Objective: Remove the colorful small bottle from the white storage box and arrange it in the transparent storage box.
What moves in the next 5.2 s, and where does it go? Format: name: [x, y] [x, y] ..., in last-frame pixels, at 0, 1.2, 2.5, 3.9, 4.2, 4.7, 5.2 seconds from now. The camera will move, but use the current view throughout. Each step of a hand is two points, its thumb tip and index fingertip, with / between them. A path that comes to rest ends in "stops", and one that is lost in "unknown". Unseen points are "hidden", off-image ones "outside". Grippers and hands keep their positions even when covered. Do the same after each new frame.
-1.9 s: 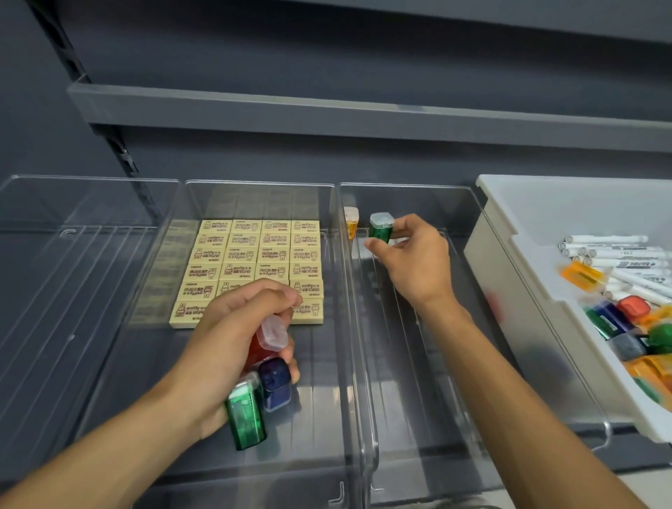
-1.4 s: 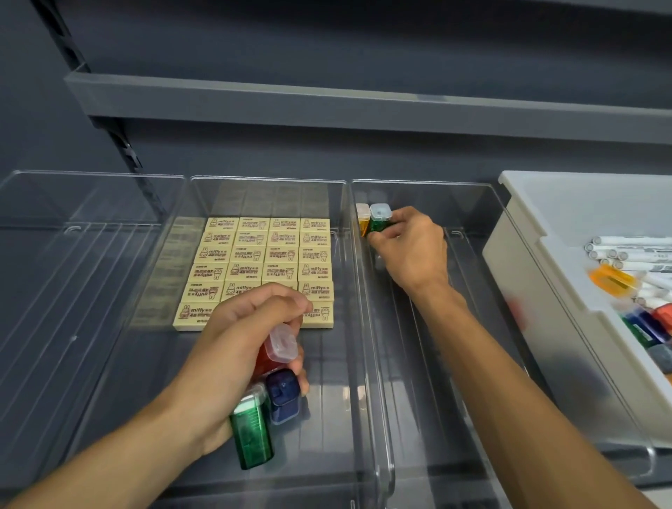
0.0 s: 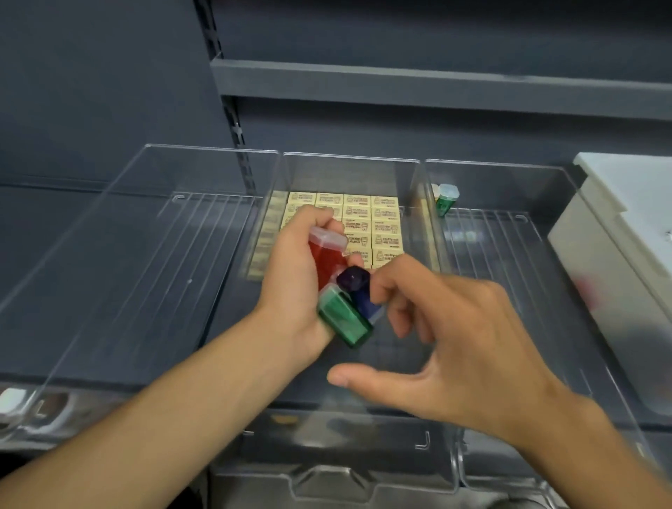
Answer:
small green bottle with clear cap: [344, 316] [381, 257] [507, 208] [501, 196] [507, 184] [480, 199] [474, 194]
small dark blue bottle with clear cap: [359, 291] [374, 234] [368, 236] [401, 233] [402, 237] [406, 227] [381, 229]
small red bottle with clear cap: [328, 255] [338, 246] [357, 269] [394, 270] [396, 273] [399, 267] [374, 266]
left hand: [339, 210]/[336, 228] [338, 191]/[387, 223] [351, 198]/[386, 228] [375, 207]/[408, 227] [377, 213]/[406, 228] [384, 208]/[405, 214] [360, 212]/[380, 216]
right hand: [330, 380]/[372, 310] [388, 265]/[389, 284] [479, 239]/[445, 215] [467, 220]/[449, 207] [486, 201]/[480, 193] [474, 213]/[478, 204] [470, 206]/[465, 212]

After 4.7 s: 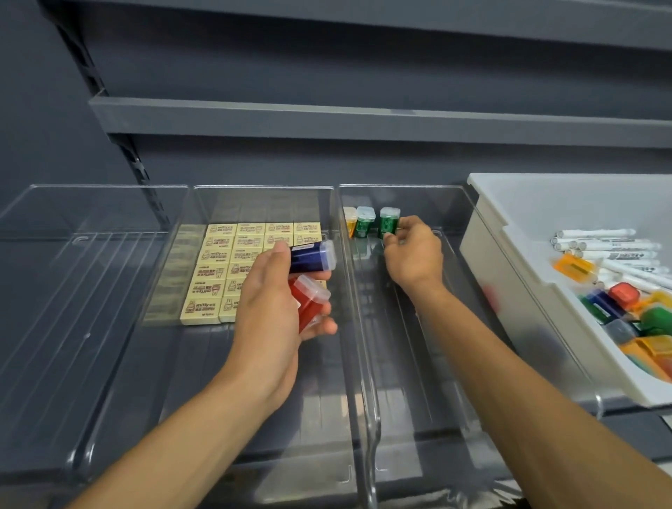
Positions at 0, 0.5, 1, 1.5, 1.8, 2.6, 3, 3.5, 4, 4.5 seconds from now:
small dark blue bottle with clear cap: [312, 257] [297, 257] [301, 256] [279, 279] [259, 260] [293, 266] [291, 259] [301, 281] [385, 234] [397, 253]
small red bottle with clear cap: [308, 298] [288, 297] [295, 295] [271, 311] [264, 308] [273, 328] [271, 326] [276, 337] [238, 318] [262, 323]
left hand: [285, 241]/[311, 245] [267, 245]/[293, 246] [274, 241]/[294, 241] [257, 243]/[290, 256] [247, 249]/[281, 239] [291, 279]/[303, 265] [286, 265]/[300, 247] [303, 286]/[317, 264] [237, 250]/[260, 313] [265, 249]/[288, 312]
right hand: [391, 232]/[394, 224] [386, 226]/[383, 232] [395, 235]/[404, 216] [306, 248]/[296, 264] [273, 252]/[272, 251] [291, 246]/[306, 231] [309, 248]/[288, 246] [314, 280]/[286, 253] [381, 236]/[369, 219] [392, 252]/[407, 246]

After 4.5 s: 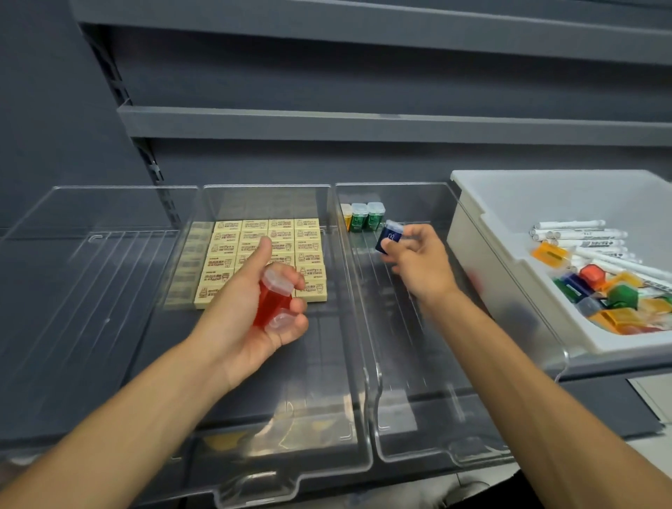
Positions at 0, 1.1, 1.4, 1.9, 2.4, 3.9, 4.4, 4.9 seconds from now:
small dark blue bottle with clear cap: [388, 237] [390, 214] stops
small red bottle with clear cap: [273, 294] [317, 269] [319, 272] [339, 278] [290, 249] [419, 216] [428, 203] [409, 214]
small red bottle with clear cap: [277, 317] [294, 309] [298, 309] [315, 315] [271, 273] [357, 210] [388, 217] [354, 222]
left hand: [274, 232]/[296, 283] [319, 269]/[332, 261] [323, 270]/[333, 261] [338, 266]/[346, 256] [314, 248]/[296, 233] [388, 215]/[386, 185] [402, 227]/[415, 208] [371, 230]/[375, 207]
right hand: [384, 240]/[397, 234] [385, 219]/[392, 217] [398, 218]/[404, 219] [367, 226]/[362, 241] [308, 233]/[310, 244] [411, 204]/[427, 212] [424, 205]/[425, 200] [404, 214]/[412, 210]

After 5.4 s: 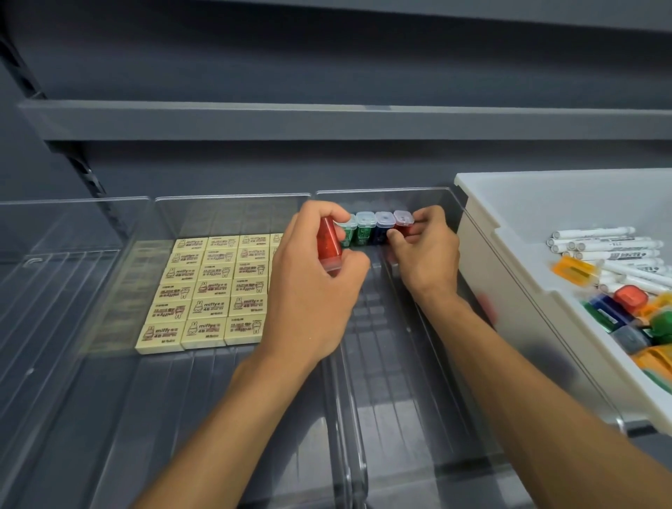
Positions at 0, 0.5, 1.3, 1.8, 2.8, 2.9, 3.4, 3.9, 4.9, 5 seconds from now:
small red bottle with clear cap: [329, 245] [331, 242] [328, 320] [328, 332] [365, 292] [364, 288] [364, 282] [411, 280] [420, 226] [420, 226]
left hand: [354, 255]/[355, 223] [354, 253]/[353, 223] [365, 335]/[345, 306] [345, 359]/[353, 321] [365, 294]/[362, 260] [359, 287]/[364, 258] [357, 282]/[367, 249] [394, 301]/[409, 281] [383, 298]/[395, 316] [383, 295]/[396, 316]
right hand: [392, 228]/[410, 217] [390, 228]/[420, 212] [355, 317]/[356, 318] [340, 324]/[321, 315] [360, 330]/[355, 287] [354, 331]/[369, 287] [352, 316]/[377, 295] [405, 286]/[413, 286] [413, 242]/[422, 243] [416, 249]/[420, 251]

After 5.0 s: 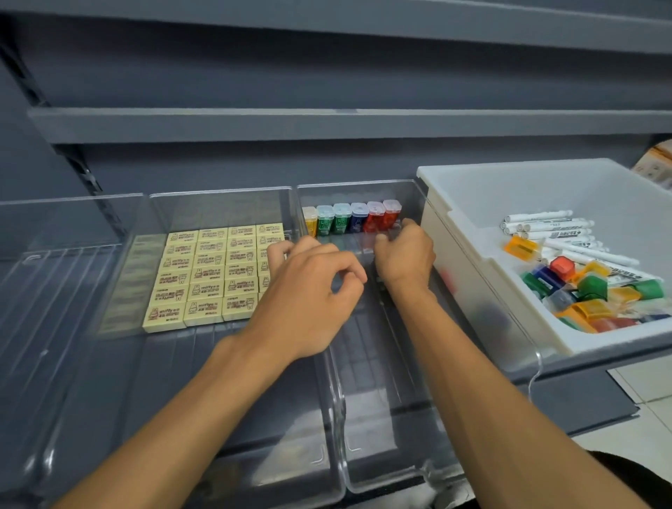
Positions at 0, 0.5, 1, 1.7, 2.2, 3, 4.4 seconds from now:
left hand: [355, 267]/[367, 285] [405, 239]/[419, 208] [593, 250]/[602, 210] [554, 336]/[535, 321] [560, 332]/[542, 326] [562, 323]/[539, 313] [598, 256]/[580, 245]
right hand: [386, 233]/[390, 236] [447, 184]/[440, 166] [631, 232]/[618, 221] [566, 246]/[551, 236] [602, 236]/[582, 245] [630, 228]/[608, 242] [653, 221]/[629, 229]

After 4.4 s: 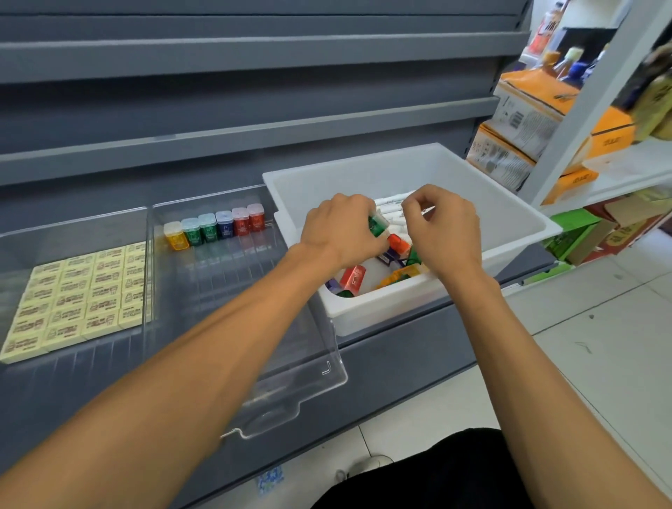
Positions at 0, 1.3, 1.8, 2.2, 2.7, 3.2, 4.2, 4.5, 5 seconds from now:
small green bottle with clear cap: [377, 224] [106, 305] [119, 304] [116, 293] [108, 284] [107, 278] [167, 241] [177, 241] [177, 245]
small dark blue bottle with clear cap: hidden [84, 329] [81, 333] [86, 322] [74, 314] [73, 309] [60, 307] [54, 301] [47, 301]
small green bottle with clear cap: hidden [70, 392] [78, 397] [86, 383] [77, 376] [71, 368] [42, 338] [75, 316] [69, 311]
left hand: [386, 233]/[372, 226] [124, 321]/[136, 310] [119, 326]/[127, 313] [117, 311]/[133, 305] [110, 303]/[124, 286] [105, 302]/[128, 282] [51, 294]/[82, 292] [49, 281]/[82, 279] [49, 291]/[76, 273]
right hand: [414, 201]/[403, 209] [84, 301]/[82, 293] [125, 274]/[133, 275] [106, 284]/[112, 278] [106, 289]/[103, 262] [108, 291]/[97, 250] [162, 253]/[163, 223] [180, 243]/[165, 227] [176, 241]/[178, 228]

